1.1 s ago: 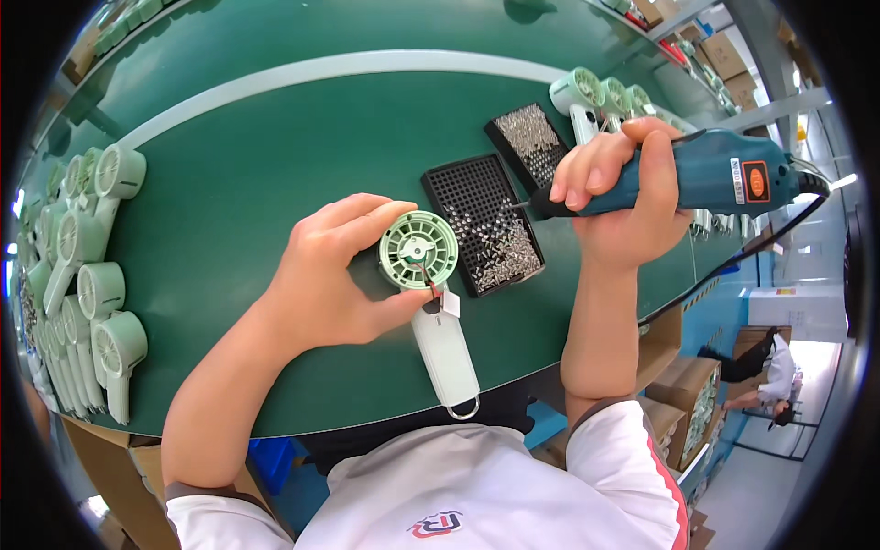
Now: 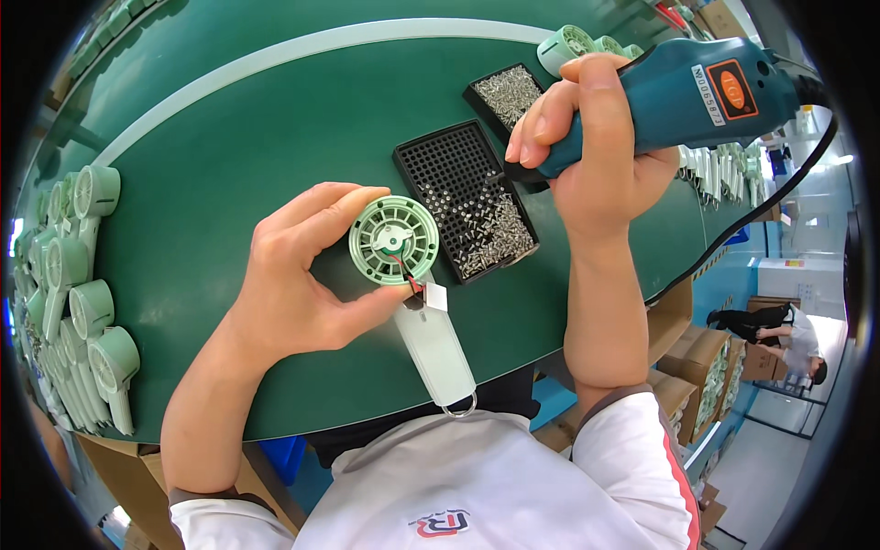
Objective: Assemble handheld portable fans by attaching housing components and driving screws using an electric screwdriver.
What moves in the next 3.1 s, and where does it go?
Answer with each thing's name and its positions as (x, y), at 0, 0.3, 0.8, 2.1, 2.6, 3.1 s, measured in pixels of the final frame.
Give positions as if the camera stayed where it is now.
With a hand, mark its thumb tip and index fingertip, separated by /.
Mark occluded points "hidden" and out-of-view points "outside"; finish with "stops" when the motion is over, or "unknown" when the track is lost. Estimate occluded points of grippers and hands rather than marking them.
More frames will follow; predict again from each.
teal electric screwdriver: (660, 104) (662, 103) (699, 170) (604, 235) (636, 163) (689, 124)
right hand: (595, 69)/(562, 61) (600, 63)/(566, 53) (769, 114)/(686, 14) (530, 183)/(452, 164) (483, 161)/(440, 130) (659, 77)/(607, 53)

